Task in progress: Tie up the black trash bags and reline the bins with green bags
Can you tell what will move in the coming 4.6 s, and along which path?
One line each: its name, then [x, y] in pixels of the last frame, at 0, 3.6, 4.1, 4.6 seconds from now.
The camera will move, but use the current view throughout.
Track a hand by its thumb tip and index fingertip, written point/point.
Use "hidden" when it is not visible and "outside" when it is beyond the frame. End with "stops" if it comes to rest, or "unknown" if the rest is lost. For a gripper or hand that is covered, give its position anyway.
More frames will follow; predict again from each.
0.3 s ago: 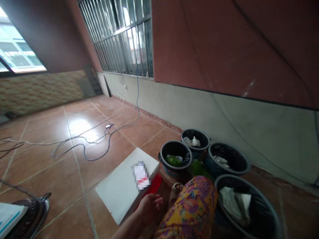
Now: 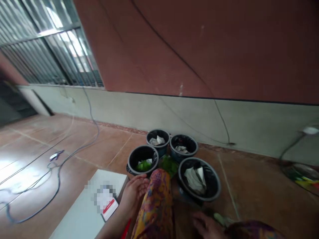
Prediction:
blue plastic bin: [197, 187] [195, 182] [196, 178] [200, 182]
right hand: [194, 220]/[192, 221] [206, 202]/[207, 204] [211, 190]/[211, 192] [205, 188]/[203, 190]

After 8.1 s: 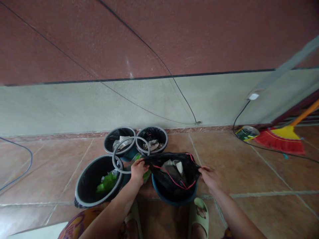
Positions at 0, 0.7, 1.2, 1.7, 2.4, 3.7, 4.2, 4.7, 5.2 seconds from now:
black trash bag with red drawstring: [173, 175] [172, 178] [172, 176] [171, 175] [173, 185] stops
left hand: [145, 163]/[144, 159] [152, 171]/[152, 163] [153, 176]/[153, 172] [159, 175]/[158, 171] [176, 183]/[179, 176] [176, 181]/[175, 182] [175, 177]/[178, 186] [166, 168]/[170, 172] [169, 177]/[175, 176]

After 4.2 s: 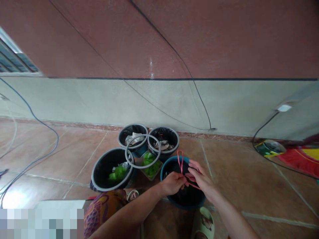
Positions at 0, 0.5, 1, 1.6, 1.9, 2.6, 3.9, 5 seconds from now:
left hand: [185, 179]/[188, 188] [177, 169]/[180, 173] [180, 177]/[187, 178] [182, 171]/[186, 173] [179, 168]/[181, 174] [178, 164]/[176, 170] [181, 166]/[181, 171] [178, 169]/[181, 170]
right hand: [188, 168]/[186, 162] [184, 183]/[185, 192] [184, 173]/[179, 175] [182, 173]/[179, 175] [190, 169]/[186, 172] [186, 166]/[186, 173] [182, 172]/[181, 177] [181, 171]/[176, 173]

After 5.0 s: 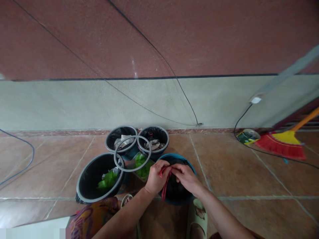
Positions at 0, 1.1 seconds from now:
left hand: [169, 168]/[171, 168] [172, 185]/[174, 175]

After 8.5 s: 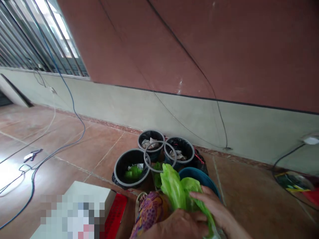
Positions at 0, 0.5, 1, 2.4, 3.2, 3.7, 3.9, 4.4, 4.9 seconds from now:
green plastic bag: [184, 195] [211, 204] [217, 214] [199, 199] stops

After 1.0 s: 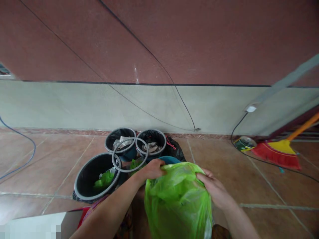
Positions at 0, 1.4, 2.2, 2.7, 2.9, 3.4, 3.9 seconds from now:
green plastic bag: [178, 200] [170, 188] [169, 186] stops
left hand: [163, 172]/[164, 171] [153, 165]/[152, 168] [152, 165]/[155, 164] unknown
right hand: [194, 175]/[189, 172] [191, 176]/[189, 180] [190, 177]/[187, 177] [199, 177]/[197, 178] [198, 180]/[196, 182] [190, 173]/[189, 170] [188, 171]/[187, 171]

